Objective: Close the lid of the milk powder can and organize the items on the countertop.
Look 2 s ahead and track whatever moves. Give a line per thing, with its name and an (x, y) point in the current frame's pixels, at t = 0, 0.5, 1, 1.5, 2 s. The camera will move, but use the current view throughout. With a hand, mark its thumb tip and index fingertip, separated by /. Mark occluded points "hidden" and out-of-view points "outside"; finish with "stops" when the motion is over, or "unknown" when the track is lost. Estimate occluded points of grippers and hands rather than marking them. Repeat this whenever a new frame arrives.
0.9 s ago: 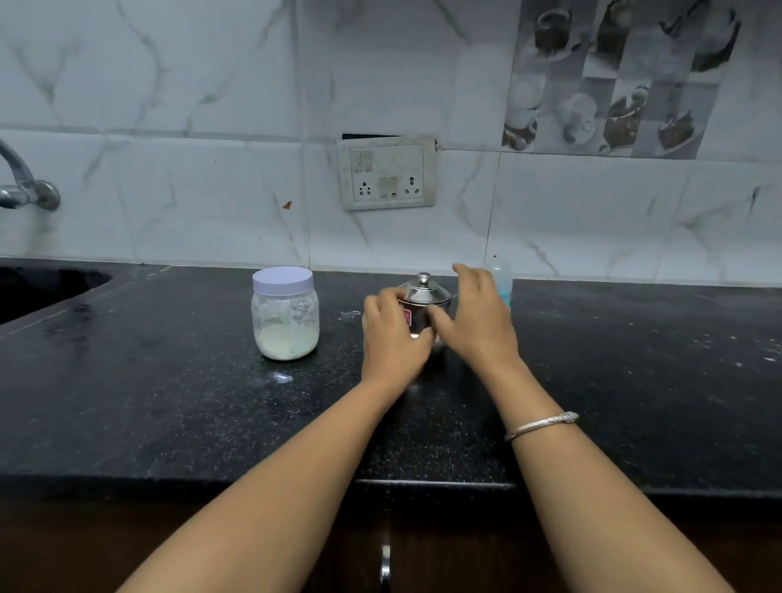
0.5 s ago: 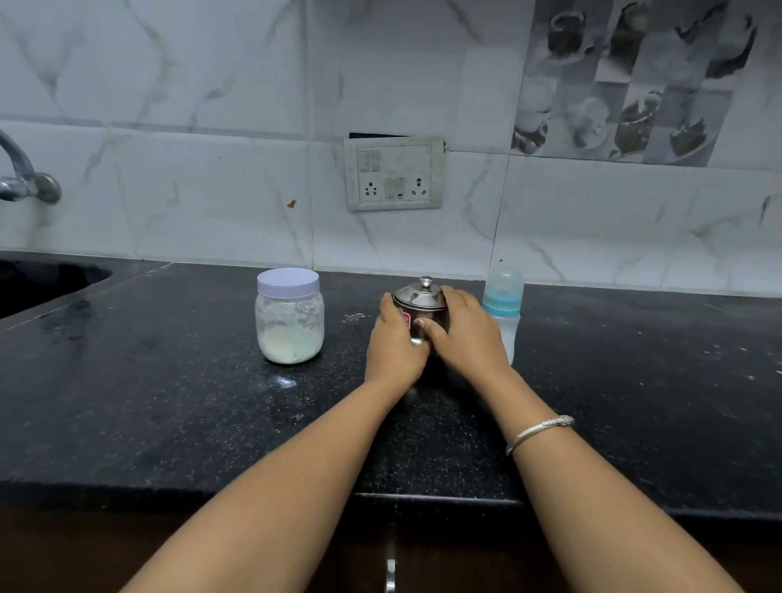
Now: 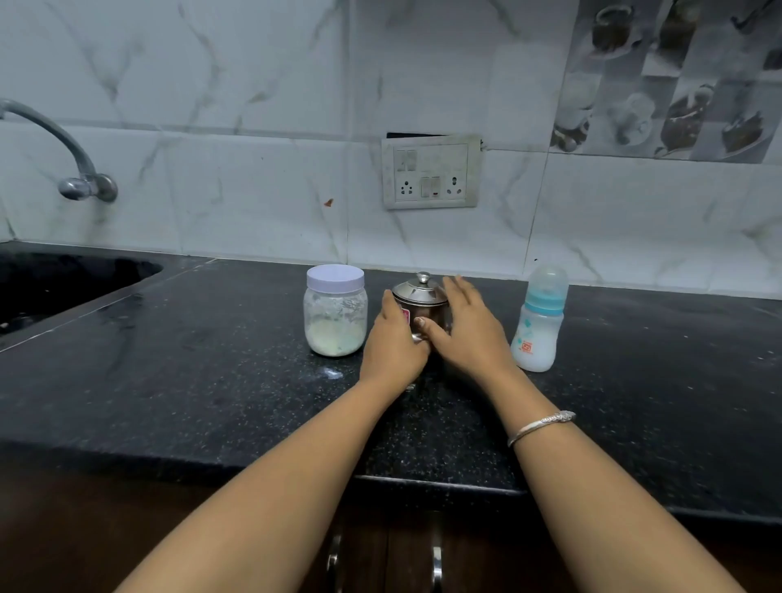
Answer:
baby bottle with teal ring: (540, 320) (541, 318) (503, 313) (487, 301) (492, 311)
left hand: (426, 335)/(387, 289) (526, 358)/(498, 309) (502, 364)/(496, 329) (443, 332)/(434, 292) (357, 318)/(295, 278)
right hand: (423, 315)/(446, 272) (527, 313)/(588, 282) (490, 316)/(507, 301) (464, 306)/(502, 253) (483, 322)/(525, 278)

